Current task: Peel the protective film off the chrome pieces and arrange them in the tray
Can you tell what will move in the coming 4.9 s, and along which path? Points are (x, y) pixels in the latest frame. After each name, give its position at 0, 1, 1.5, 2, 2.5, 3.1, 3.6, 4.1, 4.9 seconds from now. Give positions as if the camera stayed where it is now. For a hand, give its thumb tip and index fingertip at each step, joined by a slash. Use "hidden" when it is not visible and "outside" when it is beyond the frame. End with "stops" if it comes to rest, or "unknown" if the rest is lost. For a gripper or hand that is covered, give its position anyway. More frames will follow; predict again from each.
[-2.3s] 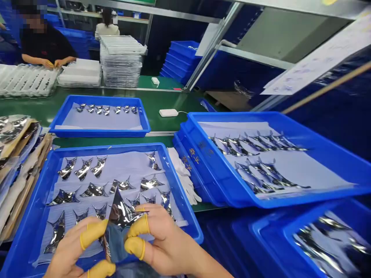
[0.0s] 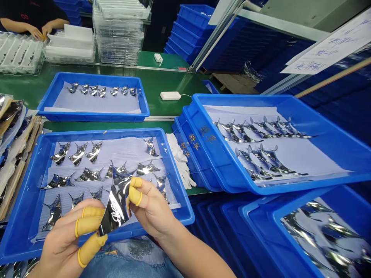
pointed chrome piece: (118, 205) (112, 217) (108, 209) (108, 207) (134, 149) stops
pointed chrome piece: (94, 151) (94, 151) (94, 151) (94, 151) (94, 151) (102, 140) (107, 170) (101, 211) (111, 216)
left hand: (102, 231)/(111, 229) (100, 212)/(106, 209) (96, 211)/(104, 208) (103, 232)/(105, 236) (98, 161)/(95, 158) (107, 144)/(103, 142) (96, 156)/(96, 156) (97, 183)/(100, 186) (97, 197)/(105, 189)
right hand: (128, 191)/(127, 193) (116, 208)/(119, 208) (115, 204)/(112, 205) (113, 207)/(110, 208) (135, 158)/(134, 157) (140, 156)/(141, 156) (122, 177)/(119, 171) (102, 237)/(106, 231) (107, 225)/(104, 224)

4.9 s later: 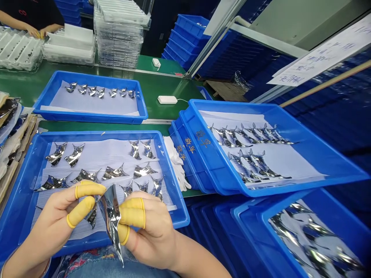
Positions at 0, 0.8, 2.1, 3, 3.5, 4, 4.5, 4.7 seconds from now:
pointed chrome piece: hidden (125, 199) (107, 207) (108, 210) (117, 209) (121, 199) (118, 195) (122, 155)
left hand: (97, 199)/(105, 191) (106, 234)/(116, 214) (107, 248)/(110, 226) (99, 211)/(106, 217) (105, 206)/(107, 208) (105, 227)/(109, 227) (104, 204)/(109, 200) (92, 162)/(90, 160)
right hand: (108, 228)/(105, 227) (129, 207)/(126, 208) (109, 200)/(111, 199) (118, 201)/(116, 205) (122, 206)/(112, 202) (117, 204)/(114, 202) (114, 200)/(116, 203) (121, 166)/(119, 167)

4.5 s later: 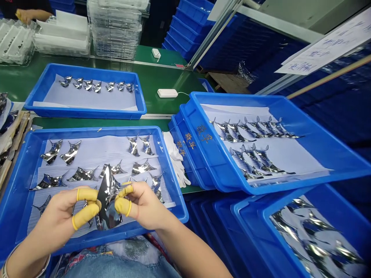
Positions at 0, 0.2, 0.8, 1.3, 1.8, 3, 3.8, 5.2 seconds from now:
pointed chrome piece: (108, 199) (117, 152) stops
pointed chrome piece: (71, 152) (71, 152) (74, 138) (74, 201) hidden hidden hidden hidden
left hand: (97, 205)/(104, 200) (87, 160)/(87, 158) (84, 142)/(80, 140) (90, 162)/(95, 163) (92, 184)/(101, 177) (95, 212)/(100, 212) (92, 215)/(96, 225) (91, 204)/(109, 201)
right hand: (108, 201)/(110, 203) (117, 164)/(115, 165) (117, 150)/(121, 150) (104, 185)/(102, 182) (101, 225)/(106, 225) (107, 241)/(106, 233) (109, 223)/(106, 211) (120, 224)/(121, 210)

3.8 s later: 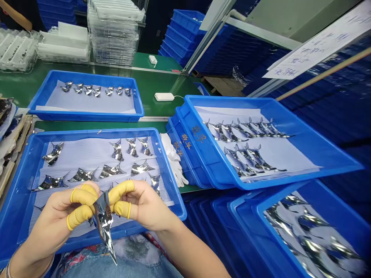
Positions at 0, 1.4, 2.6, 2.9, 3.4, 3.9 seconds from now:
pointed chrome piece: (104, 222) (119, 194) (105, 200) (103, 202) (102, 205) (100, 207)
left hand: (94, 206)/(98, 216) (94, 197)/(110, 196) (82, 216)/(100, 210) (84, 210)/(102, 223) (99, 200)/(107, 204) (96, 199)/(107, 198)
right hand: (111, 213)/(107, 204) (121, 213)/(121, 203) (112, 189)/(112, 191) (112, 189)/(111, 192) (116, 195)/(117, 197) (113, 203)/(104, 198)

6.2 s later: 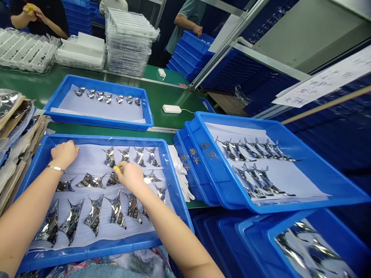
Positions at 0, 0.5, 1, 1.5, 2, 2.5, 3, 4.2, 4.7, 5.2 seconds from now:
pointed chrome piece: (70, 146) (83, 161) (129, 214) (121, 231) (128, 226) (130, 217) (134, 214) (140, 208) (140, 212) (133, 219)
right hand: (116, 168)/(117, 169) (119, 184)/(122, 187) (119, 210)/(119, 207) (111, 247)/(116, 241) (118, 245)/(127, 250) (121, 237)/(129, 240) (130, 227)/(129, 224) (150, 198)/(142, 201) (136, 198)/(132, 198) (132, 202)/(129, 207)

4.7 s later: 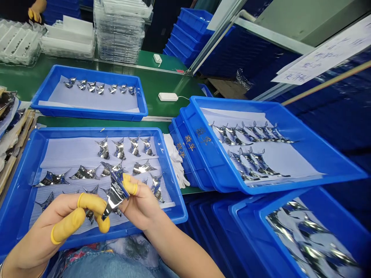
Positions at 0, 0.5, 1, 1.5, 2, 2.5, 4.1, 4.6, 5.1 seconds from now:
pointed chrome piece: (115, 195) (107, 201) (107, 201) (111, 204) (112, 204) (120, 192) (89, 149) stops
left hand: (87, 210)/(104, 215) (91, 202)/(103, 214) (99, 199)/(109, 199) (103, 201)/(110, 200) (105, 200)/(109, 201) (109, 223)/(116, 217) (91, 154)/(87, 154) (97, 170)/(95, 168) (101, 179)/(100, 175)
right hand: (122, 184)/(120, 185) (117, 188)/(117, 193) (119, 194)/(119, 199) (119, 198)/(115, 196) (120, 200)/(114, 197) (116, 193)/(114, 193) (151, 170)/(150, 170) (134, 163)/(137, 163) (139, 155)/(141, 160)

